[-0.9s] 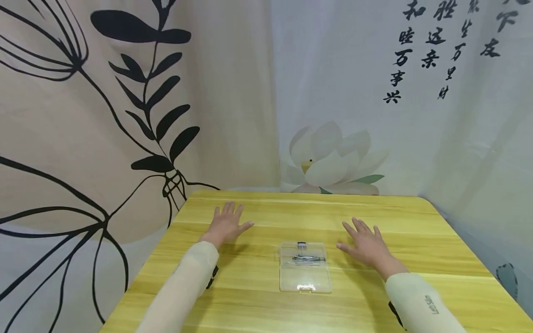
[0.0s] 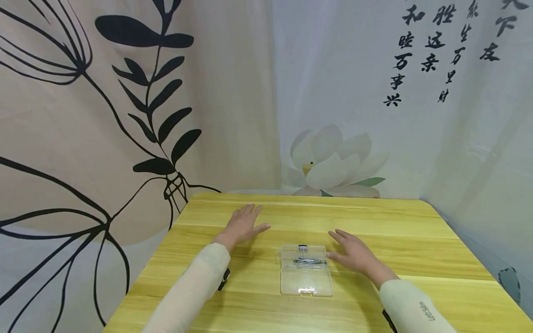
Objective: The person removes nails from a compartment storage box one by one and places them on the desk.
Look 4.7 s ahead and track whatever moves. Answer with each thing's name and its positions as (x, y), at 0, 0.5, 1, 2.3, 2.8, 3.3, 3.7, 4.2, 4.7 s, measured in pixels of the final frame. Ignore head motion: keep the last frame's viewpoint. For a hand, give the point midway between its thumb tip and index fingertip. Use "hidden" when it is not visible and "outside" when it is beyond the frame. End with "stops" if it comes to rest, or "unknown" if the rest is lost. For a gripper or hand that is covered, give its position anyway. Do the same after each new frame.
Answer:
left hand: (260, 215) (272, 219) (280, 225) (295, 250) (296, 256) stops
right hand: (323, 242) (317, 248) (316, 251) stops

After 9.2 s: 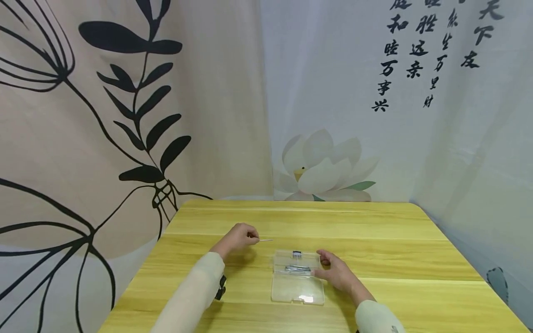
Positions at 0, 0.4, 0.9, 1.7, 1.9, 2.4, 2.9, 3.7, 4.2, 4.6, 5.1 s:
thin silver nail: (264, 240) (252, 243) (245, 249) stops
left hand: (254, 240) (241, 242) (235, 247) (234, 248) (234, 248) (241, 241) (254, 236) (281, 246) (289, 257) (290, 261) (290, 267)

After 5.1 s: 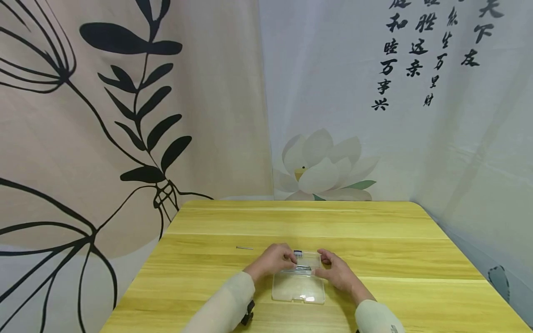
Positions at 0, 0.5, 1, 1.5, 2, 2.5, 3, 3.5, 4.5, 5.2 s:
thin silver nail: hidden hidden hidden hidden hidden hidden (297, 258) (285, 250) (253, 245) (246, 248)
left hand: (291, 266) (291, 267) (292, 268) (292, 268) (291, 268) (291, 267) (289, 259) (275, 252) (244, 246) (239, 249)

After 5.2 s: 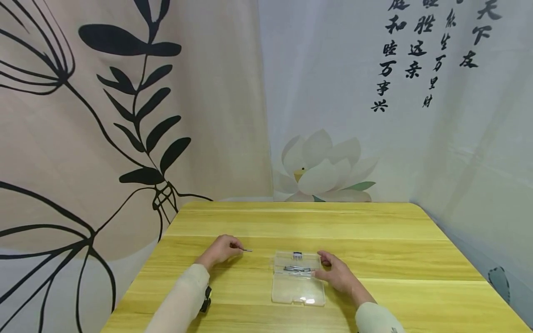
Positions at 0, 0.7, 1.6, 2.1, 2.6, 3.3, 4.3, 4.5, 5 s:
left hand: (238, 251) (239, 251) (238, 248) (245, 244) (259, 243) (280, 250) (291, 265) stops

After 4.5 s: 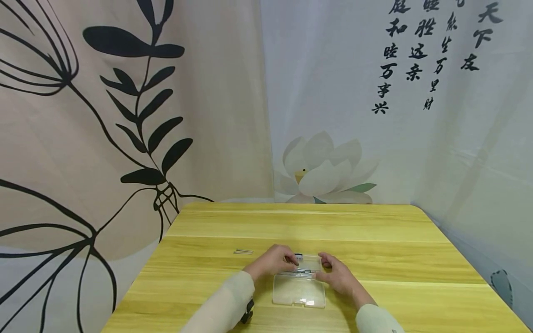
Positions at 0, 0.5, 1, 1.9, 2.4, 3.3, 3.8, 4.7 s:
thin silver nail: hidden hidden hidden hidden (283, 250) (254, 246) (245, 250) (246, 252)
left hand: (292, 268) (292, 270) (293, 271) (291, 268) (277, 252) (249, 248) (239, 251) (239, 254)

